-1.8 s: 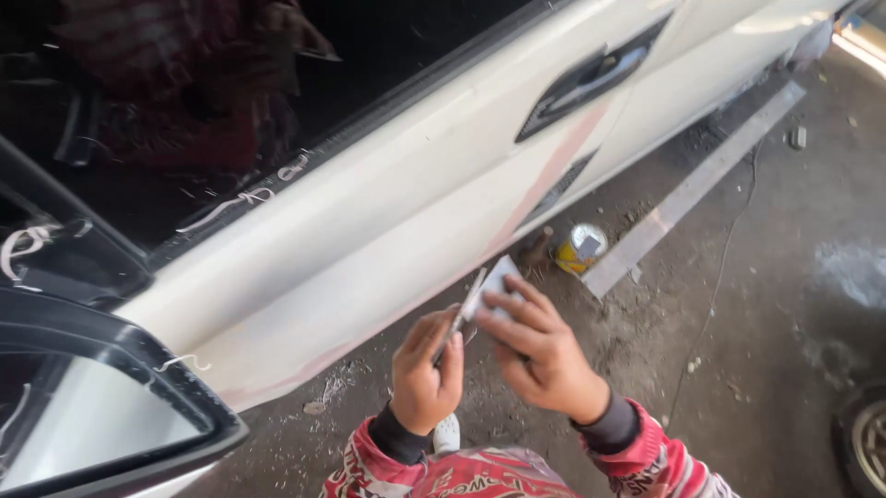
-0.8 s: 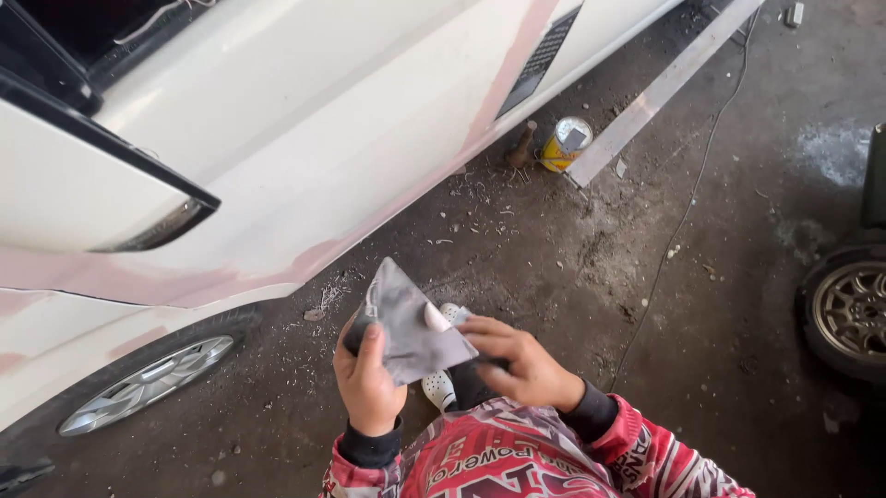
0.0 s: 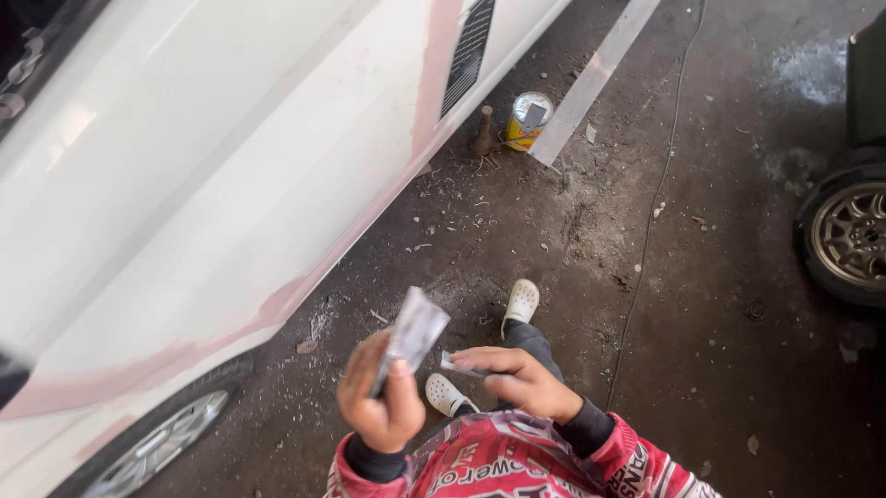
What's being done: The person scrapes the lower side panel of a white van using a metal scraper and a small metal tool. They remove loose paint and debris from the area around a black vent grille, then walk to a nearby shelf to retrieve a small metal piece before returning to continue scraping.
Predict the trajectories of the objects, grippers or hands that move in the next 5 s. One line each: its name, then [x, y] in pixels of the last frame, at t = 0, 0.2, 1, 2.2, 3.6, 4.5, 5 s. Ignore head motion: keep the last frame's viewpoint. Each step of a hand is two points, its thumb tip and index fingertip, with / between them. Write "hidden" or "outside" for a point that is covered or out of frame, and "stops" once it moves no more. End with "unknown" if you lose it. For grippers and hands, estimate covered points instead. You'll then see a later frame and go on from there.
metal scraper with dark grip: [410, 335] [423, 259] [439, 225] [429, 227] stops
metal scraper with dark grip: [461, 364] [521, 284] [475, 164] [449, 159] [449, 151] [448, 144] [446, 134]
left hand: [395, 353]/[394, 330] [407, 269]/[405, 252] [432, 217]/[428, 224] stops
right hand: [490, 390]/[460, 371] [554, 285]/[522, 264] [480, 162]/[477, 160] [450, 159]/[448, 155] [450, 149]/[449, 147] [448, 141]/[446, 139] [445, 134]/[444, 129]

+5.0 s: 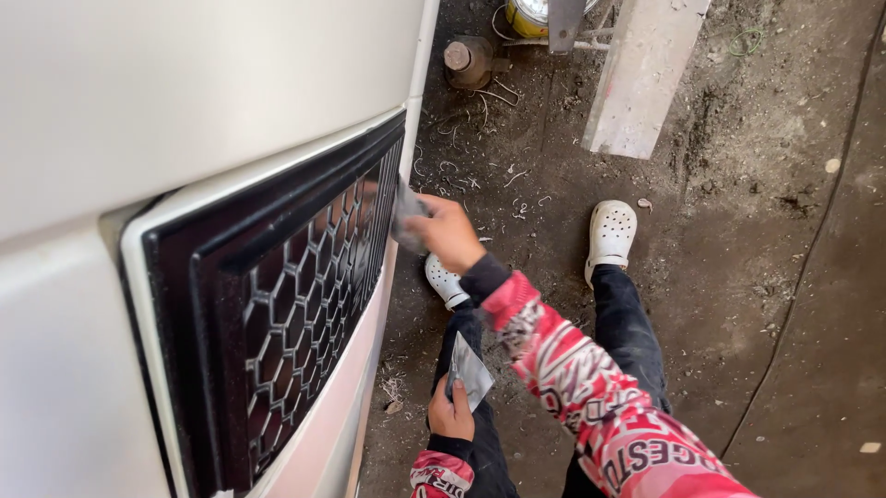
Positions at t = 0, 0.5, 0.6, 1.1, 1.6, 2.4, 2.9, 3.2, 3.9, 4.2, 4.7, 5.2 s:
metal scraper with dark grip: [468, 371] [464, 380] [465, 380] [467, 375] [465, 374] [470, 339] [454, 378] [458, 395] [460, 388] [465, 385] stops
metal scraper with dark grip: [408, 217] [430, 182] [426, 184] [413, 203] [419, 219] [500, 329] [484, 261] [435, 215] [426, 211] [419, 214] [412, 223] [427, 187]
left hand: [458, 383]/[457, 375] [455, 389]/[454, 381] [455, 390]/[453, 382] [457, 384]/[454, 377] [454, 384]/[451, 377] [456, 355]/[452, 336] [431, 382]/[429, 372] [441, 397]/[440, 392] [446, 390]/[445, 386] [452, 389]/[449, 386] stops
right hand: [408, 223]/[398, 204] [432, 185]/[428, 168] [429, 186]/[424, 171] [414, 207]/[405, 187] [429, 224]/[419, 205] [547, 360]/[498, 340] [493, 274]/[479, 244] [440, 219]/[432, 203] [428, 214]/[420, 198] [422, 218]/[413, 199] [420, 229]/[411, 204] [431, 190]/[423, 174]

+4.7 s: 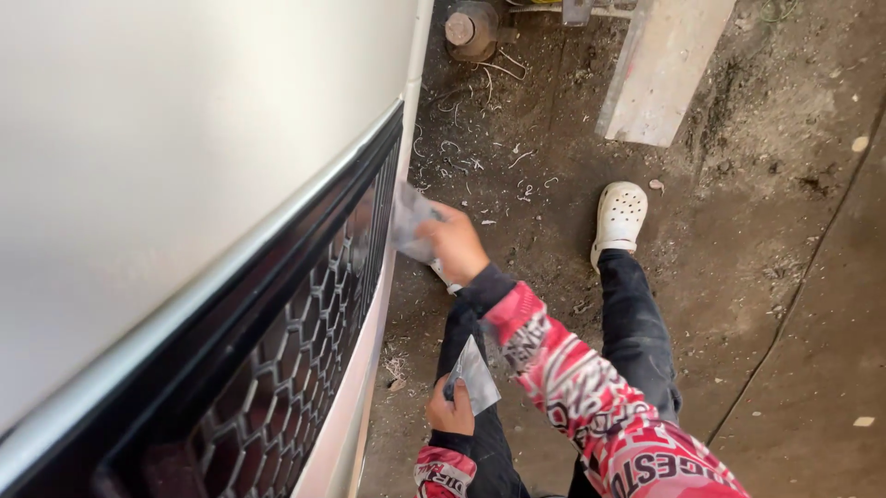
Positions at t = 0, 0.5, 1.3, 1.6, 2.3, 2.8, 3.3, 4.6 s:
metal scraper with dark grip: [413, 221] [428, 179] [447, 184] [428, 169] [414, 209] [442, 206] [429, 188] [415, 227]
right hand: [421, 228]/[412, 200] [433, 183]/[424, 164] [453, 191]/[445, 172] [434, 172]/[426, 152] [415, 216]/[400, 186] [447, 219]/[435, 194] [431, 194]/[424, 174] [410, 233]/[399, 211]

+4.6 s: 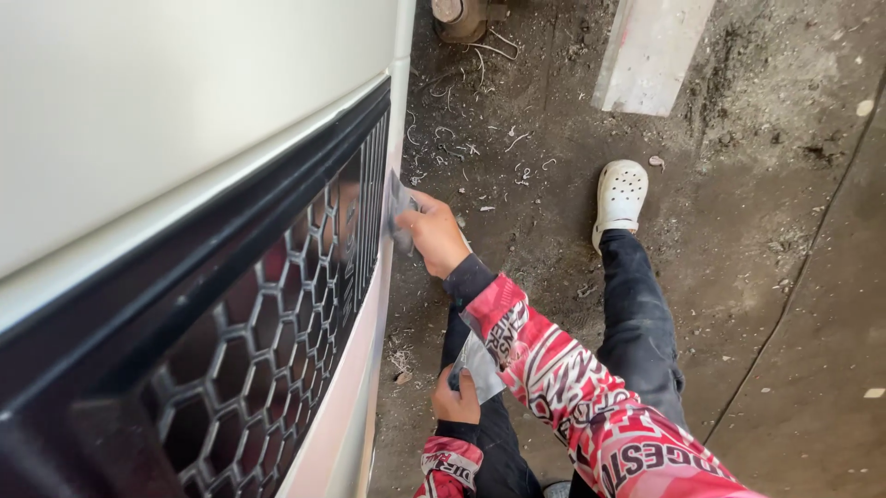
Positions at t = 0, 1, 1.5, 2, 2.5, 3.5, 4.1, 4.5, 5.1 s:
metal scraper with dark grip: [478, 369] [477, 321] [466, 372] [473, 375] [475, 375] [478, 371] [478, 372] [474, 372] [469, 377]
metal scraper with dark grip: [403, 212] [511, 324] [470, 212] [403, 186] [402, 186] [403, 195] [435, 166] [415, 172] [417, 178]
left hand: [464, 370]/[460, 365] [461, 340]/[455, 322] [448, 375]/[445, 363] [457, 378]/[451, 368] [459, 376]/[454, 366] [464, 374]/[459, 364] [465, 376]/[460, 365] [460, 376]/[454, 366] [456, 382]/[452, 371]
right hand: [399, 218]/[386, 197] [554, 354]/[506, 335] [481, 227]/[466, 188] [407, 194]/[391, 165] [407, 197]/[390, 166] [403, 209]/[385, 174] [436, 173]/[430, 147] [420, 177]/[410, 151] [424, 185]/[411, 159]

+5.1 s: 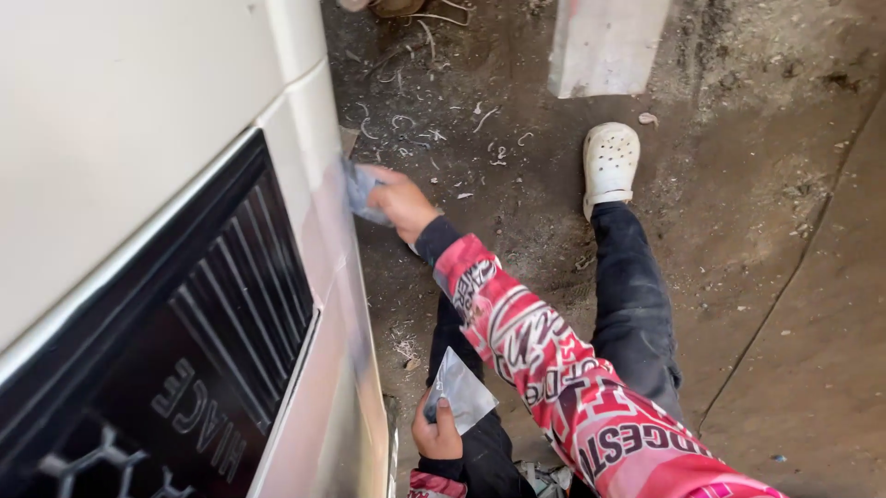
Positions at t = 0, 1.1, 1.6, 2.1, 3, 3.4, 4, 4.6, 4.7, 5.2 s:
metal scraper with dark grip: [458, 391] [460, 387] [460, 357] [477, 263] [432, 312] [408, 328] [417, 319] [424, 319] stops
metal scraper with dark grip: [365, 191] [365, 225] [463, 364] [488, 238] [400, 250] [359, 296] [364, 293] [359, 303] [360, 300] [362, 286]
left hand: [444, 400]/[440, 386] [443, 395]/[438, 382] [441, 373]/[438, 360] [452, 279]/[449, 264] [419, 317]/[408, 303] [415, 338]/[401, 326] [425, 330]/[409, 318] [433, 331]/[417, 319] stops
right hand: [374, 199]/[355, 170] [361, 231]/[347, 204] [485, 376]/[443, 351] [507, 263]/[473, 236] [408, 238]/[389, 237] [373, 295]/[345, 286] [379, 289]/[352, 290] [373, 298]/[345, 300] [373, 296]/[346, 299] [376, 281]/[349, 285]

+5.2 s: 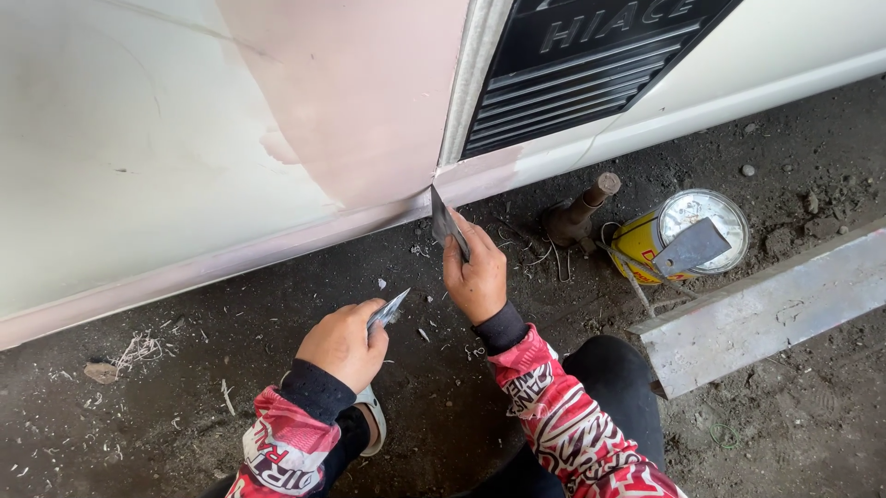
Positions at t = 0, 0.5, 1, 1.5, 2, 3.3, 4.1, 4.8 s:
metal scraper with dark grip: [388, 310] [385, 311] [383, 311] [385, 313] [384, 315] [371, 325] [381, 323] [386, 323]
metal scraper with dark grip: [446, 223] [444, 230] [443, 229] [441, 233] [439, 239] [426, 245] [430, 251] [432, 241]
left hand: [379, 325]/[379, 305] [375, 326]/[376, 308] [373, 328]/[375, 309] [375, 329]/[377, 311] [374, 330]/[377, 314] [359, 341]/[361, 323] [371, 340]/[374, 322] [378, 340]/[380, 321]
right hand: [451, 237]/[450, 207] [451, 243]/[451, 213] [448, 240]/[447, 213] [445, 246]/[445, 220] [444, 251]/[444, 225] [430, 256]/[434, 236] [433, 267]/[439, 243] [436, 254]/[438, 230]

